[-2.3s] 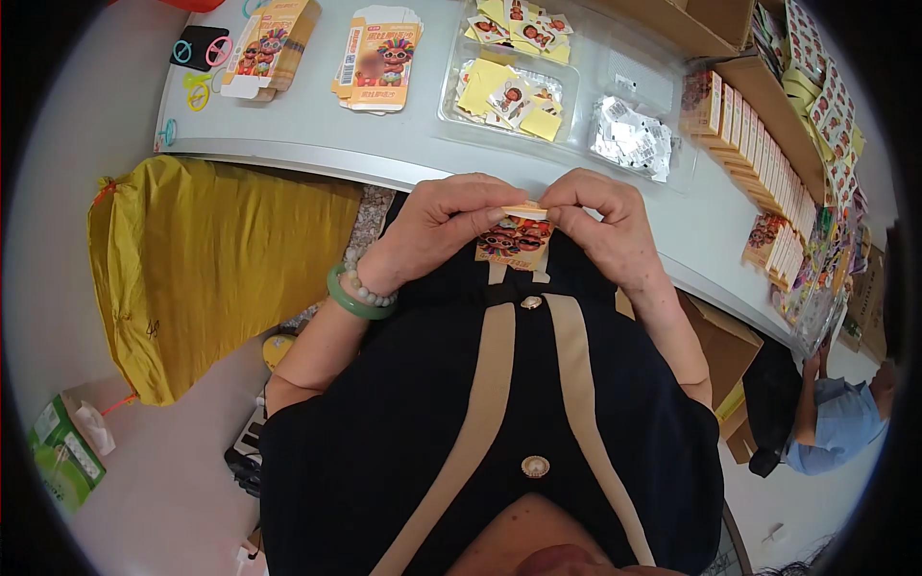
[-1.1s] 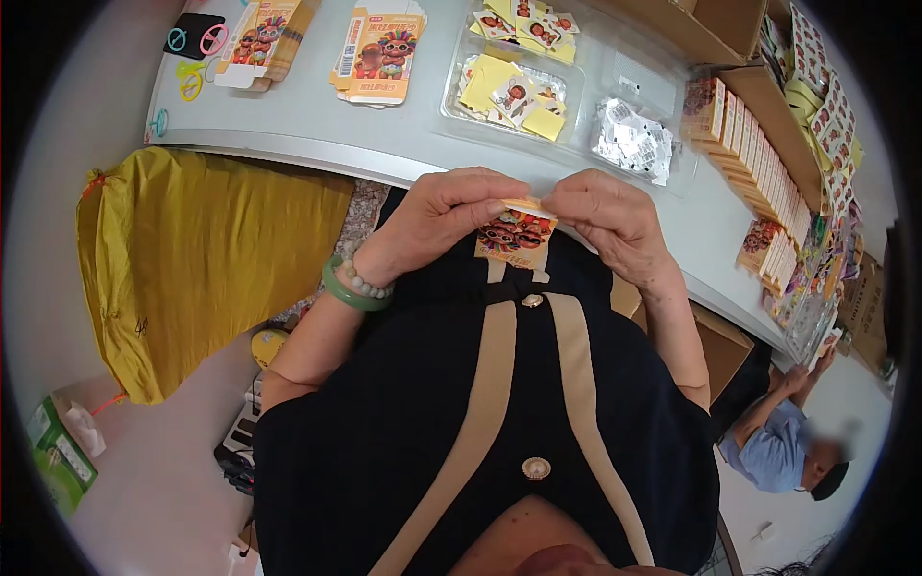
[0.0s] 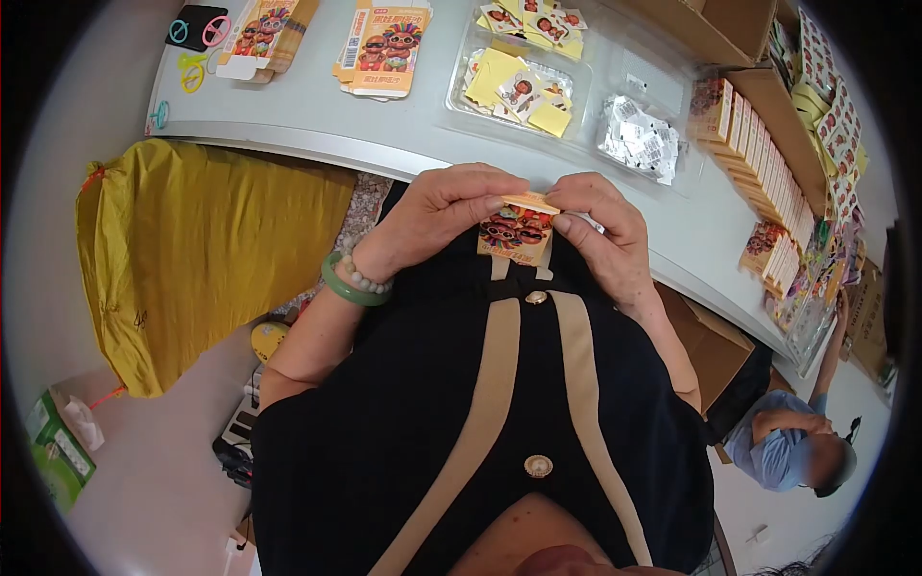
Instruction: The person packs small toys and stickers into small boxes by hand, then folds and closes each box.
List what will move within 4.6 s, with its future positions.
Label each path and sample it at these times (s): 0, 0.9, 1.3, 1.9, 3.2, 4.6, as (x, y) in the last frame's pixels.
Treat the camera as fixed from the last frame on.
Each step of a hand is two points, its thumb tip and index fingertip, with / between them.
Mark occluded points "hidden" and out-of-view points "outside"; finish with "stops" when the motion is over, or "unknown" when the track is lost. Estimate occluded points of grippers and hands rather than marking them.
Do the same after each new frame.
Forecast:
small orange printed box: (516, 230) (513, 226) (520, 217) (517, 192) (513, 183) (518, 171)
left hand: (500, 205)/(522, 191) (501, 215)/(524, 180) (515, 219)/(526, 160) (554, 238)/(523, 130) (527, 206)/(521, 114) (547, 199)/(515, 109)
right hand: (560, 223)/(551, 202) (549, 215)/(548, 205) (562, 201)/(555, 192) (548, 207)/(541, 192) (539, 197)/(533, 184) (547, 185)/(539, 153)

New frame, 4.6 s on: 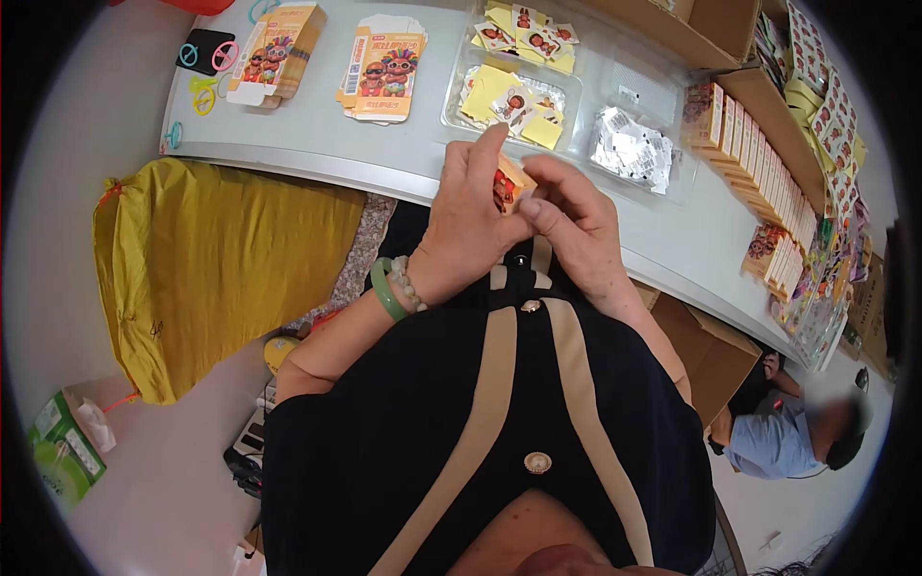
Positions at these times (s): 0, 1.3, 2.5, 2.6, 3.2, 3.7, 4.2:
small orange printed box: (509, 189) (522, 235) (544, 246) (546, 246) (537, 244) (541, 242) (537, 223)
left hand: (538, 214)/(504, 130) (512, 206)/(525, 188) (550, 254)/(552, 176) (550, 253)/(554, 178) (545, 237)/(560, 202) (549, 231)/(563, 202) (545, 205)/(558, 187)
right hand: (536, 201)/(528, 170) (542, 217)/(542, 192) (567, 230)/(561, 221) (568, 226)/(562, 219) (578, 231)/(563, 220) (586, 237)/(582, 223) (575, 228)/(578, 183)

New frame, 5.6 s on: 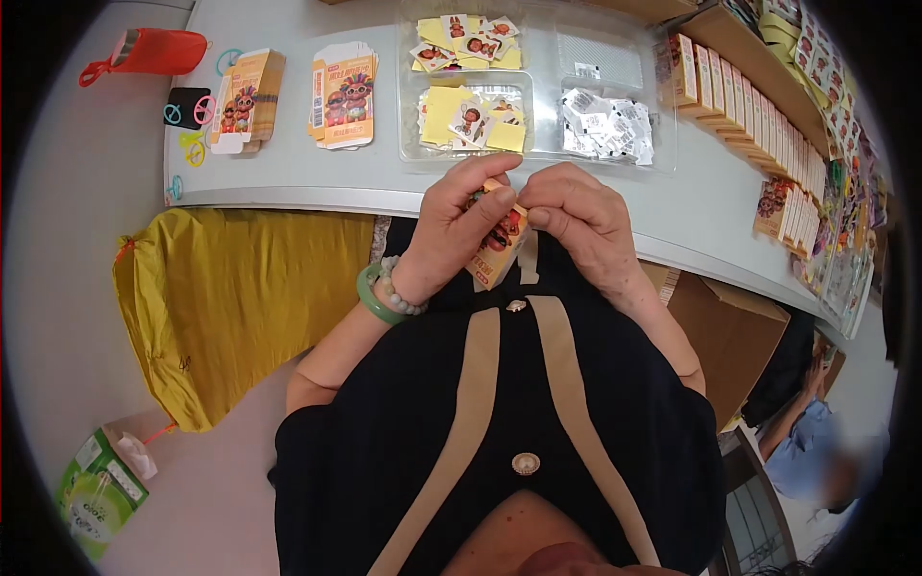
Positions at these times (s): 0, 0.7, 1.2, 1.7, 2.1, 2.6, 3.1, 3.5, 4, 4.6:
small orange printed box: (498, 239) (501, 243) (503, 235) (510, 221) (504, 228) (501, 230) (501, 234) (501, 233) (547, 188) (614, 196)
left hand: (507, 193)/(515, 161) (513, 192)/(524, 181) (508, 190)/(512, 175) (509, 211)/(516, 162) (512, 223)/(506, 164) (507, 223)/(509, 193) (512, 223)/(520, 200) (504, 210)/(511, 197) (507, 159)/(517, 140) (529, 174)/(538, 152)
right hand: (535, 216)/(529, 206) (548, 215)/(533, 198) (540, 213)/(533, 201) (539, 196)/(532, 195) (540, 221)/(535, 205) (543, 215)/(535, 202) (533, 218)/(529, 210) (544, 220)/(533, 206) (552, 213)/(561, 159) (570, 216)/(588, 175)

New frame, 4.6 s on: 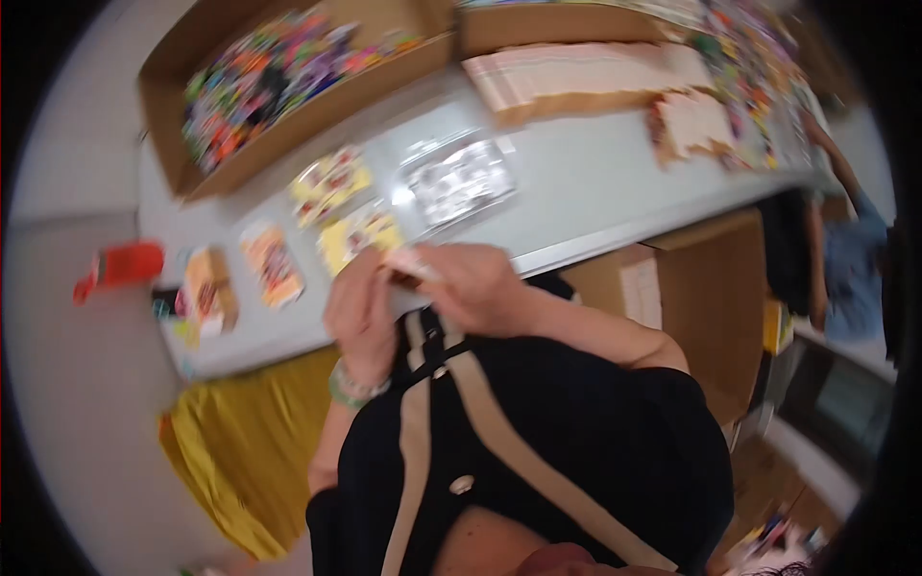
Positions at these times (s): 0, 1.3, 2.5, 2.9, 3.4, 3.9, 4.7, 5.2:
small orange printed box: (409, 268) hidden hidden (640, 132) stops
white paper tissue: outside outside (327, 234) (345, 216) (345, 250) (498, 519) (793, 438) (568, 456)

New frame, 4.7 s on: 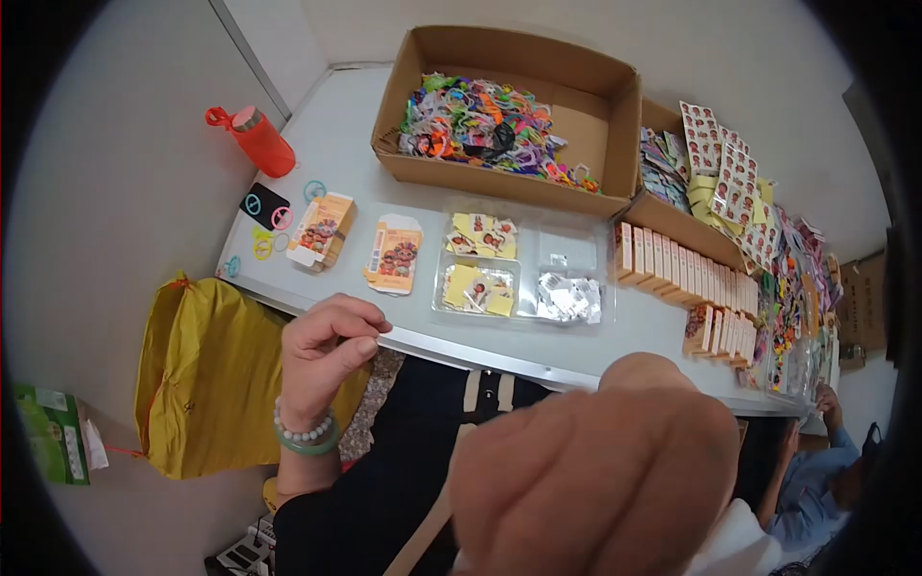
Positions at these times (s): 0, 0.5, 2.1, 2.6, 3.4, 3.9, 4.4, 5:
white paper tissue: (738, 544) (559, 525) hidden (625, 413) hidden hidden (576, 513) hidden
left hand: (373, 343)/(372, 341) (327, 359)/(318, 333) (477, 393)/(474, 337) (475, 389)/(473, 333) (470, 380)/(470, 327) (473, 381)/(476, 331) (476, 378)/(482, 330) (475, 372)/(483, 326)
right hand: outside/(591, 567) (572, 527)/(559, 503) (511, 437)/(524, 452) (540, 430)/(534, 425) (476, 497)/(454, 471) (507, 524)/(481, 501) (477, 473)/(461, 447) (516, 488)/(493, 463)

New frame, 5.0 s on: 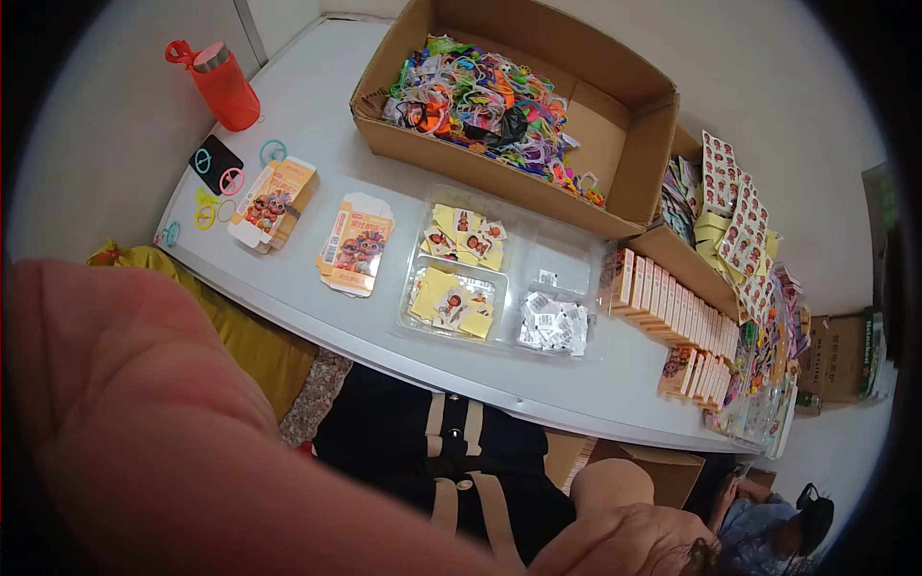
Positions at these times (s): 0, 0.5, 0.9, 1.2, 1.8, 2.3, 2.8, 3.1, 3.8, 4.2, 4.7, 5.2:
white paper tissue: hidden hidden hidden hidden hidden hidden (561, 444) (536, 381) (500, 355) (450, 318) (406, 386) (318, 221)
left hand: (475, 469)/(498, 418) (473, 466)/(499, 418) (472, 460)/(499, 411) (483, 461)/(513, 412) (480, 459)/(512, 413) (477, 459)/(512, 415) (461, 481)/(510, 427) (343, 521)/(379, 474) (408, 511)/(462, 477) (437, 372)/(428, 302) (401, 372)/(398, 372) (303, 227)/(296, 235)
right hand: outside outside outside outside outside (751, 562)/outside (606, 445)/(573, 439) (553, 378)/(540, 368) (514, 348)/(510, 330) (474, 336)/(471, 315) (422, 370)/(416, 350) (467, 324)/(459, 320)

